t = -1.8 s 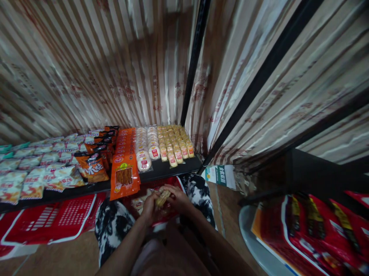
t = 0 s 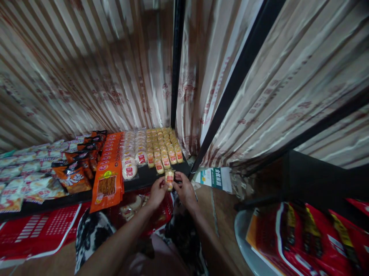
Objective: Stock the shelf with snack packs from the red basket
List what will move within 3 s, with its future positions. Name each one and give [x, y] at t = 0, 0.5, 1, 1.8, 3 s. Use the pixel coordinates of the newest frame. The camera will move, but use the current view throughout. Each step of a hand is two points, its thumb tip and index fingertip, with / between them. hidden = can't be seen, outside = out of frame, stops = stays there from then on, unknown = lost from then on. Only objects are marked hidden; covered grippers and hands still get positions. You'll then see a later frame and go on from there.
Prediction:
small yellow rice cracker pack: [170, 179] [169, 183] [173, 175] [174, 159] [175, 161]
left hand: [169, 184]/[170, 179] [167, 184]/[166, 178] [167, 169]/[169, 167] [162, 177]/[168, 168] [162, 180]/[168, 170]
right hand: [174, 182]/[174, 174] [173, 188]/[167, 175] [174, 180]/[174, 171] [174, 162]/[177, 159] [176, 167]/[176, 163]

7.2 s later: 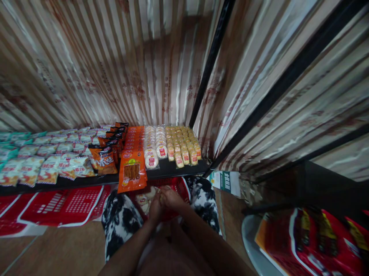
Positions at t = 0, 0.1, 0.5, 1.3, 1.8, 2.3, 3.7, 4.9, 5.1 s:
small yellow rice cracker pack: hidden [162, 198] [166, 193] [168, 199] [172, 183] [171, 175] [192, 162] [203, 155] [203, 155]
left hand: [163, 197]/[164, 192] [163, 197]/[163, 192] [165, 196]/[164, 190] [168, 193]/[171, 195] [172, 185]/[171, 183] [168, 176]/[169, 171] [187, 164]/[190, 156] [200, 155]/[202, 150] [200, 155]/[203, 149]

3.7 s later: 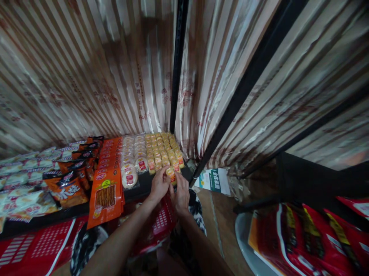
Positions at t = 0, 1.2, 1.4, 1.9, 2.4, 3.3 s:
small yellow rice cracker pack: [171, 174] [183, 163] stops
left hand: [167, 177]/[169, 167] [180, 164]/[183, 158] [180, 164]/[183, 157] [175, 177]/[180, 170] [166, 191]/[171, 182] [163, 192]/[169, 184]
right hand: [172, 183]/[175, 172] [180, 179]/[183, 166] [180, 178]/[182, 165] [178, 177]/[181, 165] [178, 179]/[179, 167] [178, 181]/[177, 169]

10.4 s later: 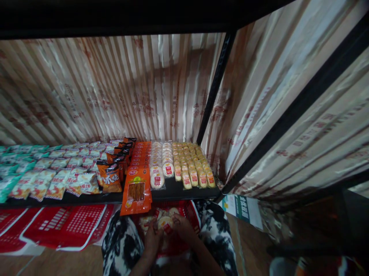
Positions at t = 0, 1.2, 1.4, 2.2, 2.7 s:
round white rice cracker pack: [165, 225] [171, 206] [169, 199] [170, 180] [169, 180]
left hand: [162, 229]/[157, 221] [163, 212]/[159, 201] [163, 206]/[159, 194] [164, 187]/[162, 176] [163, 186]/[162, 176]

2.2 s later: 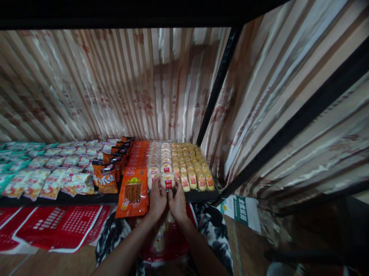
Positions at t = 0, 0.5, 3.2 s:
right hand: [172, 190]/[174, 178] [166, 192]/[167, 182] unknown

